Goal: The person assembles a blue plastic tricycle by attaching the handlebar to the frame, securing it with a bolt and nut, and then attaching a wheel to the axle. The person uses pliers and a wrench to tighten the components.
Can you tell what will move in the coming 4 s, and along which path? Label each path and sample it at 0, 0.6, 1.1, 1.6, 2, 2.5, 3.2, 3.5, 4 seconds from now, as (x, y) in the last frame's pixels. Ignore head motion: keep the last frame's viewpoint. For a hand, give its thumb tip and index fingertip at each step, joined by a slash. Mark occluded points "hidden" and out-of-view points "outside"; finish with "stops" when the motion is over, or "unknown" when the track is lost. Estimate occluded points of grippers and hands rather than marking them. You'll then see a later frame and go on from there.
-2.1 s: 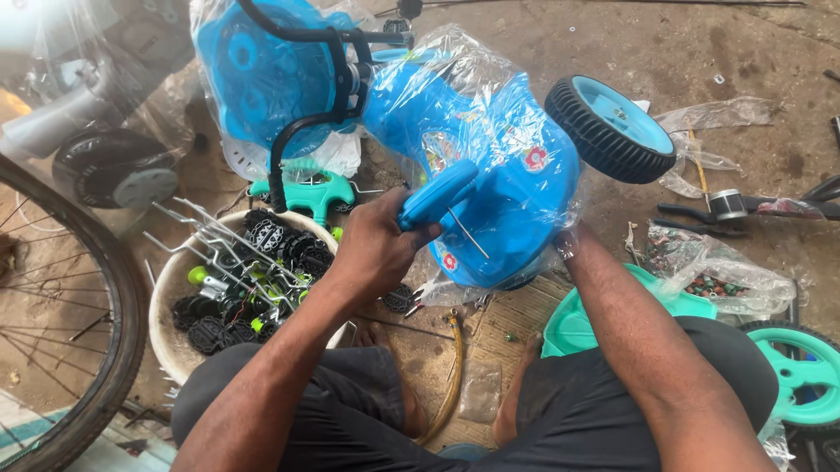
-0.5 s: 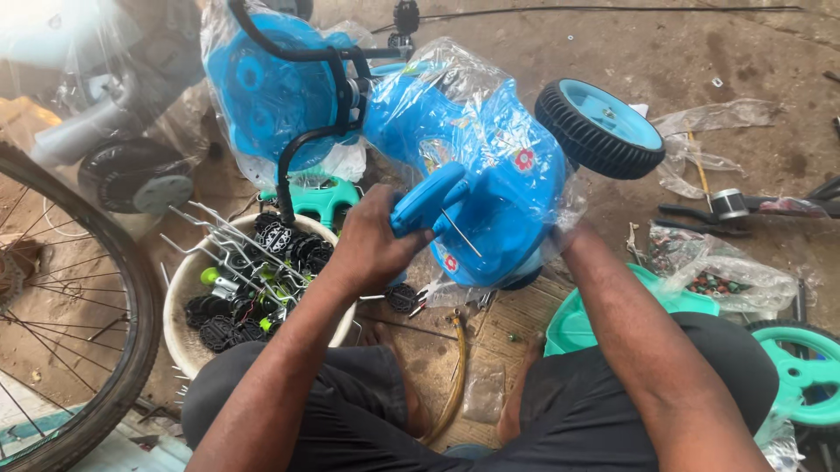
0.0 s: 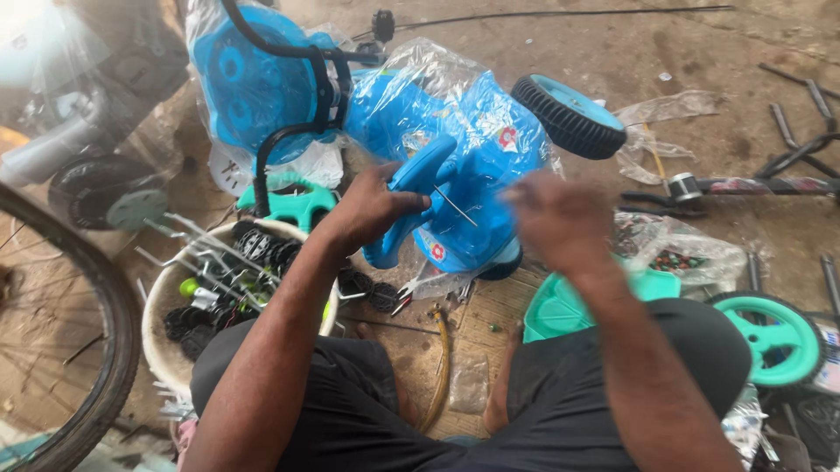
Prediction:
left hand: (425, 206)/(421, 187) (423, 214)/(418, 204) (436, 202)/(431, 192) (437, 184)/(436, 163) (432, 197)/(435, 177) (431, 203)/(427, 187) (465, 166)/(449, 153) (453, 133)/(452, 155) (484, 254)/(481, 236)
right hand: (503, 204)/(515, 197) (455, 196)/(447, 191) (459, 193)/(453, 184) (458, 193)/(460, 179) (461, 194)/(458, 186) (455, 197)/(454, 195) (493, 228)/(487, 239) (461, 268)/(470, 261) (502, 178)/(497, 168)

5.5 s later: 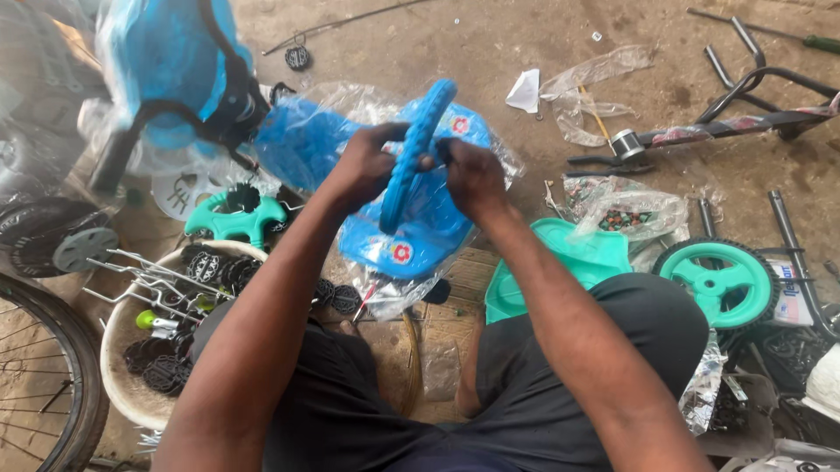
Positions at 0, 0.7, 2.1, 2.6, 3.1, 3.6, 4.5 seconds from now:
left hand: (428, 161)/(420, 134) (435, 165)/(418, 146) (442, 163)/(425, 139) (438, 167)/(423, 145) (444, 160)/(430, 131) (440, 137)/(433, 128) (440, 165)/(431, 128)
right hand: (453, 154)/(439, 149) (447, 146)/(440, 145) (447, 150)/(443, 150) (448, 150)/(443, 147) (458, 147)/(460, 147) (450, 147)/(448, 130) (459, 139)/(452, 136)

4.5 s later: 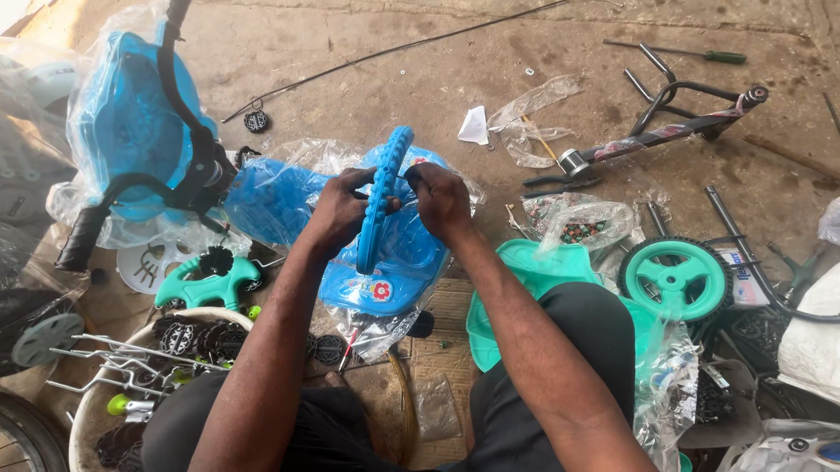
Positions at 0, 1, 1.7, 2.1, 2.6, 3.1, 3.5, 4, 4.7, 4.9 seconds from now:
silver metal pliers: hidden hidden hidden hidden hidden (363, 424) (451, 191) (442, 194) (439, 183) (449, 179)
left hand: (400, 207)/(387, 173) (402, 210)/(389, 169) (400, 208)/(388, 175) (404, 193)/(395, 166) (401, 196)/(394, 166) (405, 195)/(398, 171) (404, 197)/(393, 170) (404, 200)/(392, 170) (418, 247)/(422, 239) (427, 195)/(425, 186)
right hand: (416, 180)/(408, 177) (416, 180)/(414, 184) (459, 163)/(447, 166) (399, 395)/(395, 387) (326, 355)/(319, 346) (372, 436)/(365, 416) (444, 199)/(448, 187) (434, 192)/(436, 186) (428, 189)/(427, 187) (436, 186)/(434, 183)

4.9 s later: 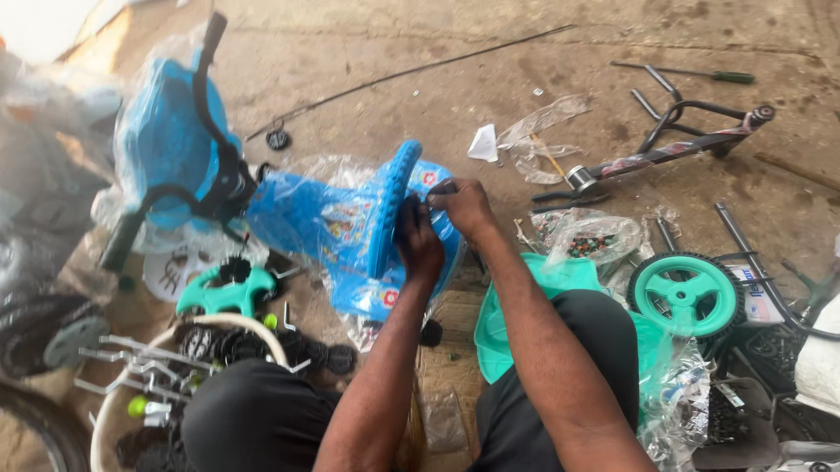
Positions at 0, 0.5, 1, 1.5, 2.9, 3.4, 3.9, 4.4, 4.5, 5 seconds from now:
blue plastic tricycle in clear wrap: (319, 218) (311, 223) (303, 225) (304, 222) (314, 223) (315, 220) (302, 230) (277, 218) stops
silver metal pliers: (442, 191) (469, 216) (505, 224) (501, 267) (491, 237) (479, 237) (515, 248) (516, 239) (505, 233) (425, 212)
left hand: (420, 206)/(419, 197) (417, 204)/(413, 200) (418, 204)/(423, 209) (425, 202)/(419, 200) (452, 222)/(448, 205) (458, 223)/(444, 206) (454, 231)/(444, 206) (480, 279)/(479, 260) (481, 323)/(482, 302) (366, 208)/(359, 177)
right hand: (430, 198)/(428, 195) (466, 187)/(464, 193) (489, 254)/(487, 233) (493, 244)/(497, 230) (481, 250)/(488, 238) (480, 235)/(484, 240) (488, 241)/(513, 229) (499, 227)/(495, 239) (486, 223)/(482, 233) (412, 212)/(421, 211)

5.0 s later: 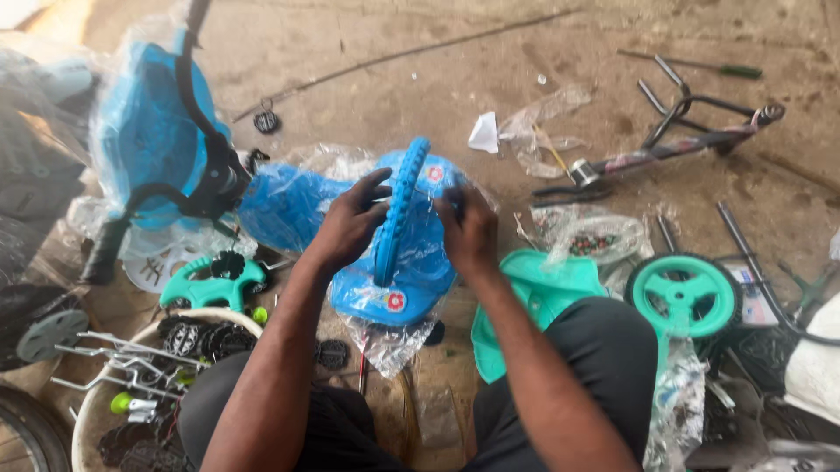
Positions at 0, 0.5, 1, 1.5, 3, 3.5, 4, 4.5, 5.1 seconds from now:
blue plastic tricycle in clear wrap: (315, 207) (324, 196) (322, 203) (311, 204) (370, 142) (367, 155) (363, 143) (376, 175) (423, 200)
silver metal pliers: (453, 203) (447, 192) (460, 187) (441, 196) (424, 282) (424, 200) (375, 168) (386, 218) (591, 192)
left hand: (398, 197)/(390, 165) (429, 213)/(418, 168) (430, 208)/(420, 163) (383, 198)/(372, 160) (354, 162)/(334, 148) (334, 205)/(315, 196) (325, 199)/(308, 193) (315, 226)/(320, 221) (314, 214)/(302, 206)
right hand: (440, 203)/(449, 201) (436, 199)/(444, 204) (440, 194)/(441, 196) (434, 202)/(443, 197) (433, 296)/(432, 282) (413, 213)/(420, 191) (359, 170)/(353, 164) (368, 224)/(361, 222) (554, 185)/(558, 173)

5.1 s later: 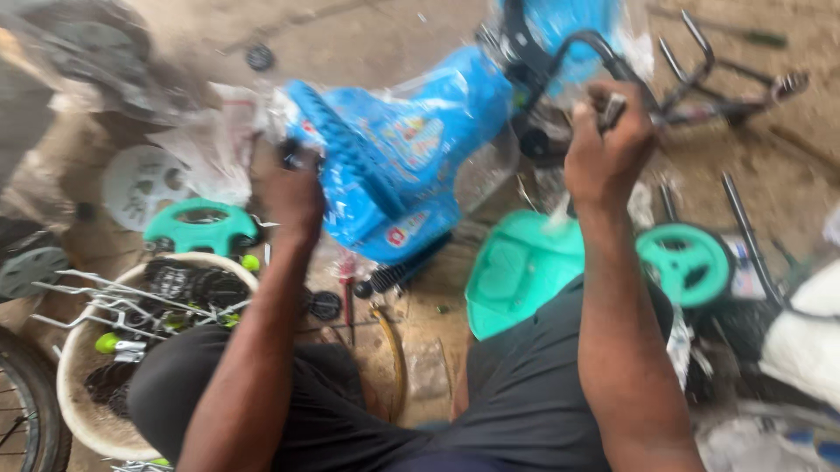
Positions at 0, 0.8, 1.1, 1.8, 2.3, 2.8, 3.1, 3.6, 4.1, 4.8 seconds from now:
silver metal pliers: (609, 113) (523, 176) hidden hidden hidden (505, 196) stops
teal plastic basket tray: (525, 273) (525, 273) (525, 273) (611, 333) (797, 301) (757, 281) stops
clear plastic bag of screws: (615, 193) (615, 193) (615, 193) (615, 193) (615, 193) (588, 201) (598, 207) (585, 212) (594, 205) (587, 206)
left hand: (307, 138)/(295, 130) (545, 211)/(556, 189) (636, 200)/(631, 183) (669, 210)/(620, 201) (609, 194)/(612, 155) (569, 208)/(559, 190) (564, 176)/(551, 177) (555, 190)/(554, 180) (582, 192)/(571, 194) (570, 199)/(562, 207)
right hand: (569, 111)/(574, 96) (562, 207)/(558, 175) (706, 224)/(701, 210) (696, 339)/(696, 330) (810, 351)/(804, 354) (564, 212)/(563, 215) (546, 228)/(542, 225) (553, 249)/(548, 243) (553, 239)/(547, 234) (544, 233)/(543, 235)

